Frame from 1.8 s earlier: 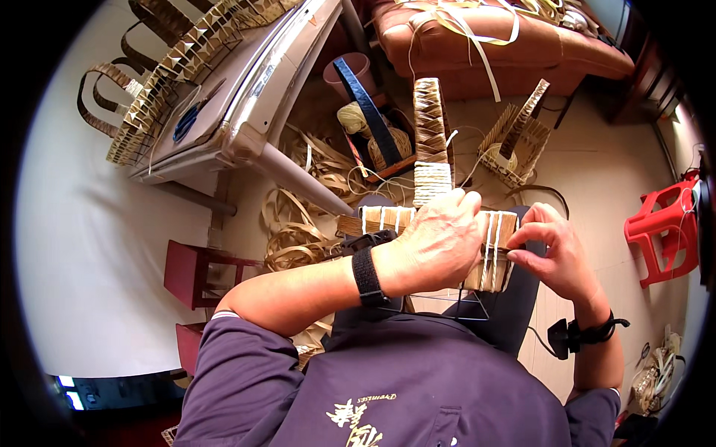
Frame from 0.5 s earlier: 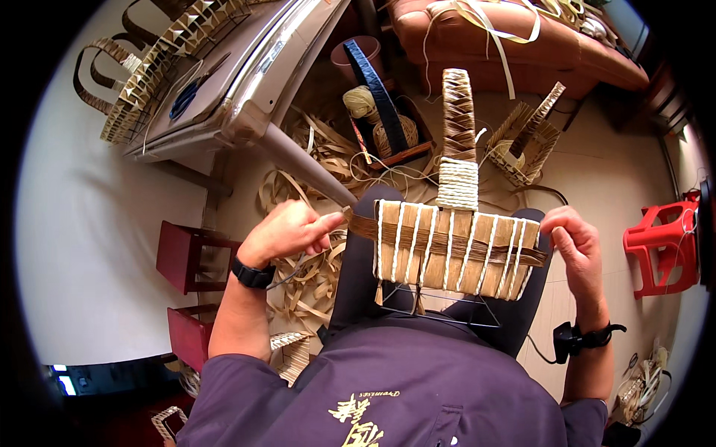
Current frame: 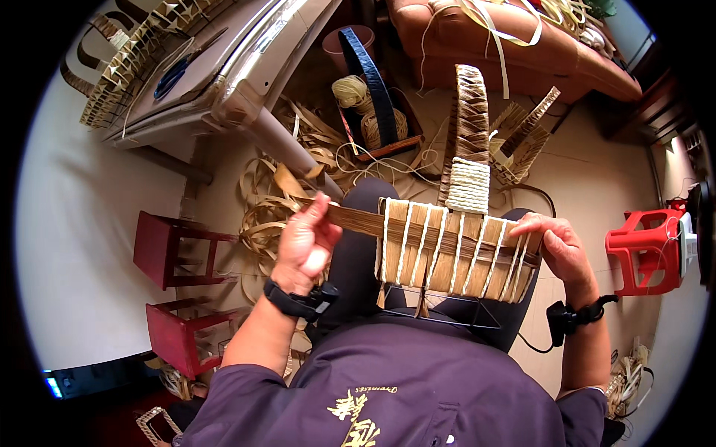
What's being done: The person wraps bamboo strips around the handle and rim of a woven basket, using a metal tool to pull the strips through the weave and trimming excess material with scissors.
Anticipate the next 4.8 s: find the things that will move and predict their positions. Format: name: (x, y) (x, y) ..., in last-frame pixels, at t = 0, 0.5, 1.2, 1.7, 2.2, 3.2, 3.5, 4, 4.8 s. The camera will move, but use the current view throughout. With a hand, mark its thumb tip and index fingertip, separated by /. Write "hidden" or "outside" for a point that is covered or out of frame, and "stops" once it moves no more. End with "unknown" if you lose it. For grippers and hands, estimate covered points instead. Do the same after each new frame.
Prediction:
wire-frame woven basket with arched handle: (459, 242) (460, 242) (435, 245) (437, 242) (455, 238) (478, 235) (484, 229) (478, 233) (490, 290)
long dark brown weaving strip: (349, 219) (352, 219) (336, 221) (344, 217) (355, 212) (369, 210) (373, 207) (370, 208) (500, 239)
left hand: (325, 208)/(333, 211) (331, 216)/(341, 219) (351, 232)/(369, 241) (328, 220)/(355, 214) (334, 210)/(351, 216) (361, 219)/(385, 196) (379, 221)/(397, 202) (372, 222)/(392, 205) (447, 230)/(459, 204)
right hand: (550, 246)/(520, 238) (534, 261)/(524, 233) (490, 240)/(493, 232) (494, 214)/(493, 216) (551, 256)/(555, 239) (558, 265)/(551, 218) (563, 258)/(552, 216) (548, 243)/(543, 211) (614, 282)/(602, 283)

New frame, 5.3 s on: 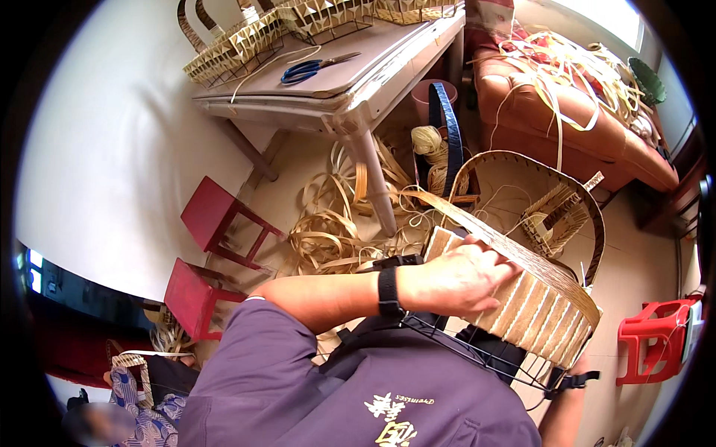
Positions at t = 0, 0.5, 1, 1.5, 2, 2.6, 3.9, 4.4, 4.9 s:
wire-frame woven basket with arched handle: (517, 295) (511, 292) (504, 293) (522, 289) (531, 271) (520, 259) (489, 260) (483, 262) (484, 256)
long dark brown weaving strip: (520, 256) (524, 244) (651, 238) (654, 299) (650, 334) (673, 312) (546, 301) (545, 298) (544, 284)
left hand: (505, 311)/(519, 272) (501, 309)/(521, 257) (512, 299)/(533, 253) (531, 304)/(549, 272) (523, 283)/(545, 261) (499, 264)/(516, 243) (502, 269)/(510, 255) (497, 267)/(506, 253) (500, 266)/(509, 246)
right hand: (585, 311)/(579, 303) (570, 286)/(558, 257) (665, 278)/(659, 280) unknown

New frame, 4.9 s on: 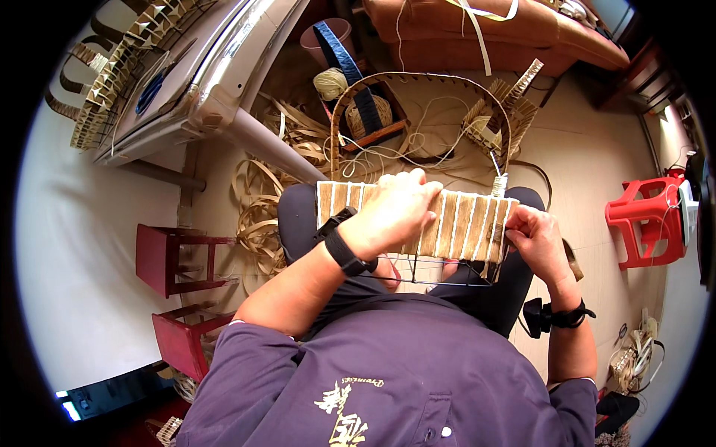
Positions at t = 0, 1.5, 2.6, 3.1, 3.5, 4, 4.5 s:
wire-frame woven basket with arched handle: (418, 222) (413, 210) (416, 209) (421, 210) (419, 210) (424, 208) (439, 204)
long dark brown weaving strip: (511, 232) (503, 216) (505, 220) (504, 223) (502, 217) (510, 218) (518, 216)
left hand: (444, 228)/(449, 198) (460, 249)/(484, 220) (464, 251)/(488, 225) (467, 252)/(491, 226) (464, 250)/(487, 218) (467, 248)/(493, 221) (471, 245)/(492, 221)
right hand: (521, 235)/(524, 231) (518, 220)/(532, 222) (520, 220)/(527, 218) (520, 218)/(525, 216) (520, 219)/(523, 216) (529, 216)/(539, 217) (538, 217)/(545, 216)

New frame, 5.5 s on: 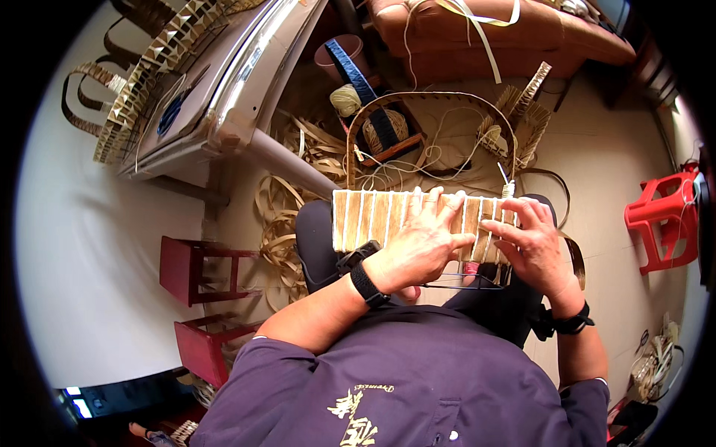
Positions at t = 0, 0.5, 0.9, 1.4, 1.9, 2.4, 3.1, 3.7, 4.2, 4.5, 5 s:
wire-frame woven basket with arched handle: (425, 225) (414, 228) (418, 228) (418, 229) (417, 229) (412, 230) (408, 233) stops
long dark brown weaving strip: (500, 238) (486, 239) (509, 241) (505, 235) (502, 231) (480, 237) (497, 242) (512, 236) (492, 245) (491, 242) (482, 239)
left hand: (461, 264)/(482, 245) (450, 268)/(473, 249) (452, 267)/(472, 248) (446, 267)/(458, 242) (441, 269)/(458, 251) (438, 267)/(454, 248) (425, 263)/(425, 255) (425, 263)/(423, 257) (421, 238)/(428, 209) (422, 235)/(428, 208) (424, 238)/(422, 211)
right hand: (511, 247)/(503, 229) (511, 247)/(503, 230) (538, 250)/(541, 248) (530, 238)/(534, 238) (527, 230)/(523, 216) (486, 253)/(475, 235) (520, 247)/(522, 243) (463, 268)/(444, 244) (522, 253)/(527, 255) (516, 247)/(521, 249) (507, 244)/(513, 244)

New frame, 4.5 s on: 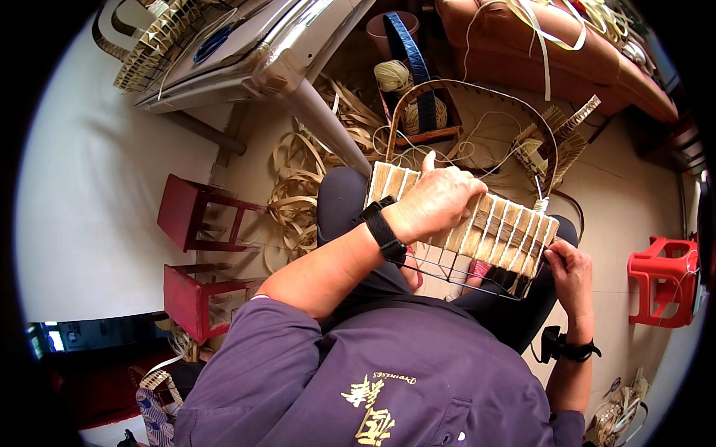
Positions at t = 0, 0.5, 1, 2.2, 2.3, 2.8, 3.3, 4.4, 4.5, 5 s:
wire-frame woven basket with arched handle: (461, 219) (457, 218) (459, 221) (461, 220) (460, 220) (458, 222) (455, 223) (445, 222) (447, 221) (453, 220)
long dark brown weaving strip: (535, 246) (530, 240) (561, 255) (535, 254) (534, 251) (531, 252) (528, 247) (480, 234) (481, 234) (526, 248)
left hand: (475, 222)/(489, 196) (475, 225)/(480, 197) (481, 235)/(493, 218) (476, 233)/(489, 217) (474, 231)/(487, 215) (461, 230)/(476, 212) (456, 226)/(468, 201) (452, 235)/(457, 205) (452, 235)/(455, 208) (454, 236)/(457, 211)
right hand: (557, 256)/(560, 260) (553, 251)/(558, 252) (503, 265)/(494, 234) (557, 271)/(562, 268) (558, 265)/(562, 265) (551, 265)/(555, 265) (548, 266)/(551, 259) (483, 259)/(476, 227) (494, 258)/(492, 230) (554, 258)/(557, 258)

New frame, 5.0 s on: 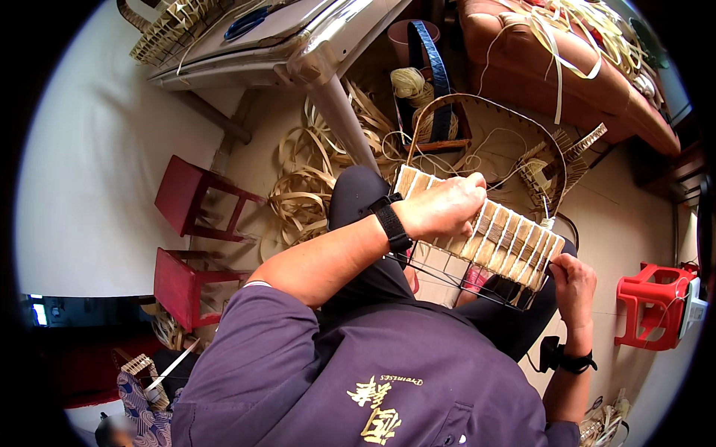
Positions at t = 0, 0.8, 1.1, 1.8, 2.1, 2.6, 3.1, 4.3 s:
long dark brown weaving strip: (539, 259) (537, 253) (563, 267) (477, 234) (469, 232) (484, 239) (470, 234) (471, 234)
left hand: (476, 241)/(481, 218) (476, 225)/(471, 220) (473, 221)/(470, 217) (470, 230)/(480, 204) (463, 216)/(476, 200) (463, 227)/(470, 207) (465, 225)/(474, 205) (467, 238)/(469, 234)
right hand: (564, 270)/(566, 270) (559, 261)/(562, 255) (496, 256)/(487, 225) (483, 263)/(476, 230) (489, 260)/(481, 230) (505, 250)/(507, 238) (483, 237)/(487, 230) (486, 237)/(489, 231)

